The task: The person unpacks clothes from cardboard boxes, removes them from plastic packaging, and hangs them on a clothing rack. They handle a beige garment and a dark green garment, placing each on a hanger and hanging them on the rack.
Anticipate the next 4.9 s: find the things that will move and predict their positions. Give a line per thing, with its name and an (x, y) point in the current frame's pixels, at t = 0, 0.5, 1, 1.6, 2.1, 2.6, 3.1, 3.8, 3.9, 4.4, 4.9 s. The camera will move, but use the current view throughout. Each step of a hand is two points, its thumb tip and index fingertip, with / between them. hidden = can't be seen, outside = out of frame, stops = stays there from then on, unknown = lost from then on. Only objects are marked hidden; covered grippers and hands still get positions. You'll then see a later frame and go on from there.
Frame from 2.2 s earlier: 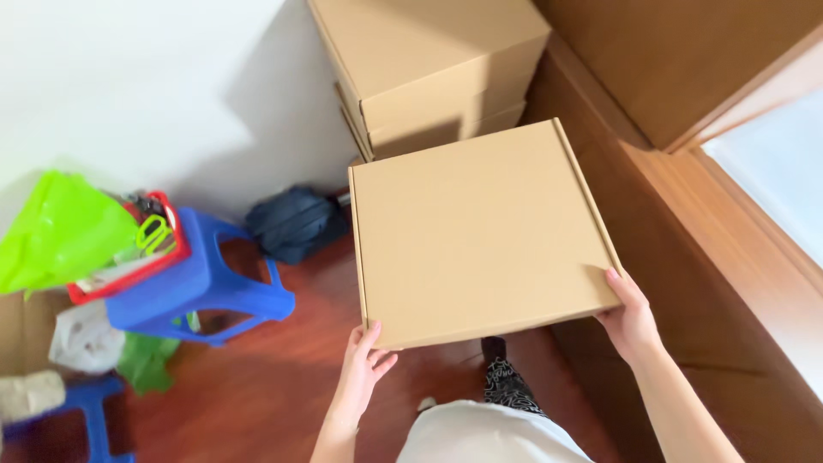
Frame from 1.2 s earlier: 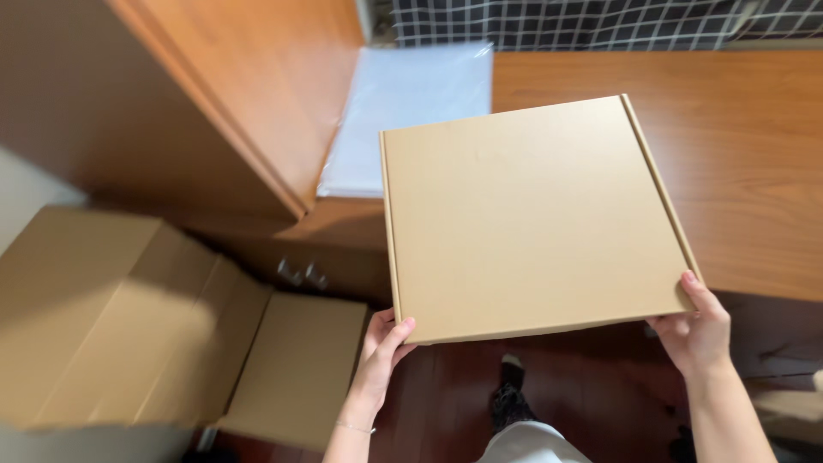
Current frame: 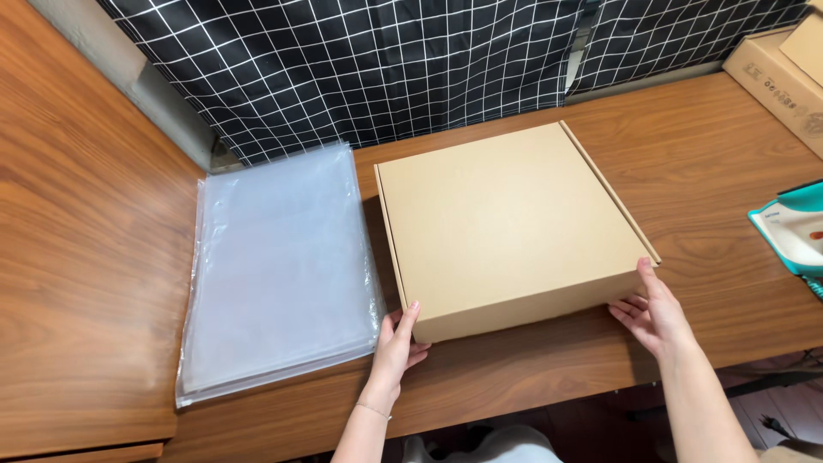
brown cardboard mailer box: (508, 231) (508, 246) (515, 232) (499, 141) (485, 158) (489, 174) stops
clear plastic zip bag: hidden hidden (503, 256) (503, 256) (503, 256) (499, 245) (517, 219) (305, 260) (289, 264) (278, 216) (266, 239)
dark green T-shirt: hidden hidden (497, 213) (497, 213) (497, 213) (495, 235) (514, 205) (299, 246) (283, 247) (267, 201) (270, 206)
left hand: (414, 304)/(412, 310) (421, 333)/(392, 315) (397, 262)/(395, 235) (363, 50)/(338, 30) (385, 177)/(358, 161) (460, 269)/(410, 242) (446, 230)/(414, 235) (229, 260)/(221, 254) (225, 256)/(211, 254) (211, 204)/(213, 196) (216, 301)/(200, 306)
right hand: (644, 259)/(636, 269) (648, 291)/(655, 302) (773, 198)/(756, 181) outside (558, 128)/(596, 71) (552, 236)/(584, 189) (561, 198)/(546, 183) (367, 239)/(378, 186) (342, 239)/(354, 191) (358, 205)/(362, 189) (355, 274)/(355, 262)

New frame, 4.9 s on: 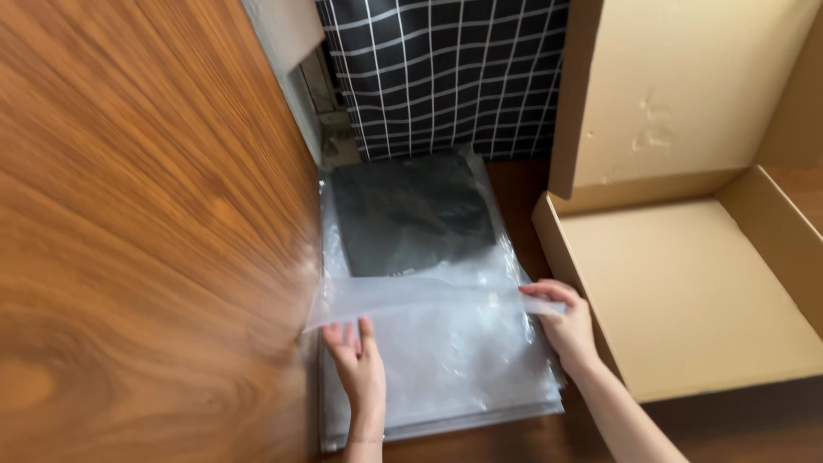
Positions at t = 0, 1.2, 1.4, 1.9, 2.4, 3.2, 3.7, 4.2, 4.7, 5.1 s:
clear plastic zip bag: (422, 257) (426, 280) (424, 280) (423, 277) (429, 277) (427, 274) (430, 281) (423, 273) (427, 264) (435, 269)
dark green T-shirt: (414, 216) (414, 216) (414, 216) (414, 216) (414, 216) (414, 216) (414, 216) (414, 216) (422, 229) (435, 262)
left hand: (361, 323)/(330, 324) (548, 369)/(536, 370) (545, 368)/(536, 370) (455, 368)/(455, 374) (353, 381)/(354, 386) (387, 367)/(385, 371) (389, 386)/(398, 411) (420, 256)/(417, 268) (421, 235)/(427, 237) (449, 292)/(446, 302)
right hand: (526, 306)/(523, 292) (538, 356)/(539, 344) (537, 356)/(539, 343) (538, 348)/(542, 330) (545, 341)/(547, 323) (512, 352)/(517, 319) (463, 315)/(458, 311) (460, 324)/(452, 318) (452, 211)/(454, 186) (429, 199)/(429, 189)

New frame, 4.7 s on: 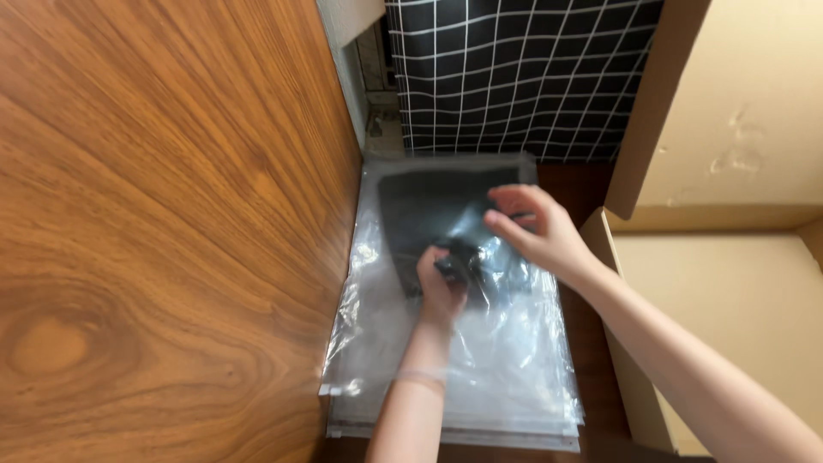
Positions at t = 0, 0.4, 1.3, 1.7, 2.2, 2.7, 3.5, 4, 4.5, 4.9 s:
clear plastic zip bag: (450, 270) (459, 274) (477, 279) (473, 281) (454, 357) (454, 357) (454, 357) (452, 343) (451, 334) (448, 330)
dark green T-shirt: (453, 231) (460, 267) (457, 387) outside (416, 388) (477, 275) (454, 274) stops
left hand: (451, 237)/(457, 240) (470, 300)/(465, 309) (448, 426)/(430, 422) outside (400, 392)/(382, 350) (412, 275)/(400, 252) (373, 434)/(378, 432) (348, 407)/(359, 403) (346, 405)/(355, 405) (344, 403)/(351, 401)
right hand: (486, 220)/(493, 194) (465, 201)/(467, 190) (449, 283)/(441, 254) (446, 291)/(440, 257) (471, 282)/(457, 309) (525, 272)/(534, 247) (456, 357)/(448, 352) (362, 433)/(367, 431) (354, 410)/(375, 430) (477, 407)/(485, 414)

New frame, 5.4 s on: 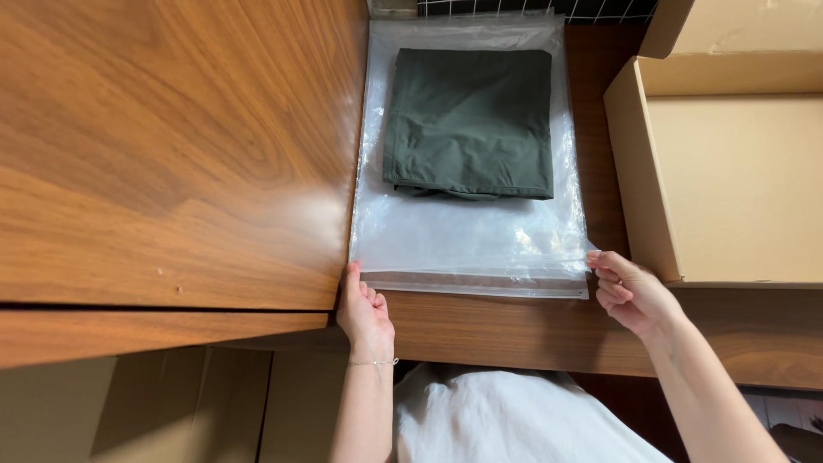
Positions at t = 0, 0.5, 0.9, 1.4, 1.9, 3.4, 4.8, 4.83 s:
dark green T-shirt: (469, 123) (469, 123) (469, 135) (527, 126) outside outside outside outside
left hand: (354, 263)/(358, 261) (392, 202)/(373, 188) (415, 138)/(381, 135) (458, 122)/(450, 133) (697, 239)/(664, 204) outside outside outside
right hand: (590, 258)/(585, 259) (561, 199)/(563, 198) (517, 133)/(549, 134) (564, 114)/(571, 73) outside outside outside outside

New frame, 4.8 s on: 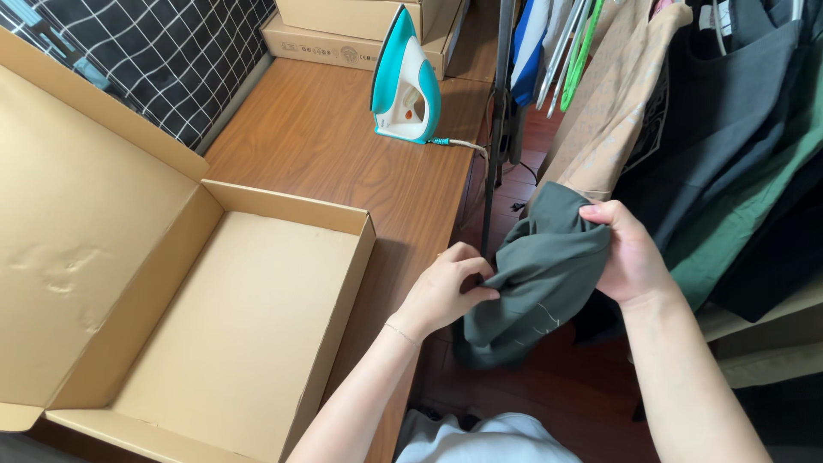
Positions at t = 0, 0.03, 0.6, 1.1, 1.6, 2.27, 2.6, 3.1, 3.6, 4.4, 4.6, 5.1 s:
dark green T-shirt: (534, 277) (533, 276) (485, 289) (483, 264) (501, 312) (494, 322) (510, 322) (505, 324) (474, 276) (462, 274) (467, 272) (461, 281)
green plastic hanger: (581, 54) (581, 54) (581, 54) (581, 54) (581, 54) (581, 54) (581, 54) (581, 54) (581, 54) outside outside (648, 119)
left hand: (496, 298)/(485, 282) (493, 296)/(484, 282) (471, 214)/(469, 220) (463, 200)/(466, 208) (514, 294)/(504, 242) (485, 284)/(486, 276) (499, 299)/(501, 291) (509, 302)/(485, 275) (400, 193)/(417, 184) (451, 208)/(471, 187) (444, 214)/(466, 186) (445, 219)/(465, 193)
right hand: (581, 211)/(560, 197) (581, 210)/(560, 196) (503, 258)/(488, 254) (490, 276)/(496, 258) (490, 245)/(487, 256) (488, 265)/(491, 271) (512, 291)/(512, 281) (496, 274)/(495, 259) (560, 262)/(541, 229) (566, 23)/(589, 37) (594, 25)/(591, 26) (621, 186)/(647, 146)

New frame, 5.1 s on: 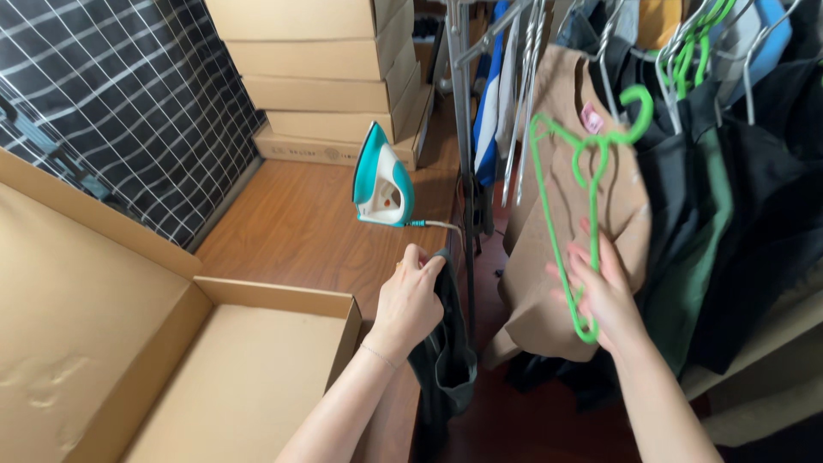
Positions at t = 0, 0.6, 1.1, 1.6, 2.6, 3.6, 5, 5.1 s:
dark green T-shirt: (444, 354) (425, 340) (426, 319) (433, 325) (425, 365) (470, 358) (555, 321) (545, 302)
green plastic hanger: (581, 199) (539, 314) (522, 317) (516, 303) (412, 290) (546, 257) (618, 153) (612, 97)
bunch of gray wire hangers: (521, 116) (521, 116) (521, 116) (521, 116) (521, 116) (521, 116) (510, 80) (507, 83)
left hand: (424, 294)/(440, 268) (375, 282)/(384, 263) (446, 308)/(475, 286) (437, 267)/(414, 264) (335, 298)/(304, 314) (339, 281)/(332, 276) (501, 170)/(465, 155) (499, 171)/(459, 159)
right hand: (571, 255)/(588, 220) (612, 398)/(582, 350) (554, 381)/(527, 351) (579, 378)/(532, 348) (562, 352)/(587, 361) (599, 319)/(600, 325) (580, 251)/(579, 261) (565, 194)/(563, 201)

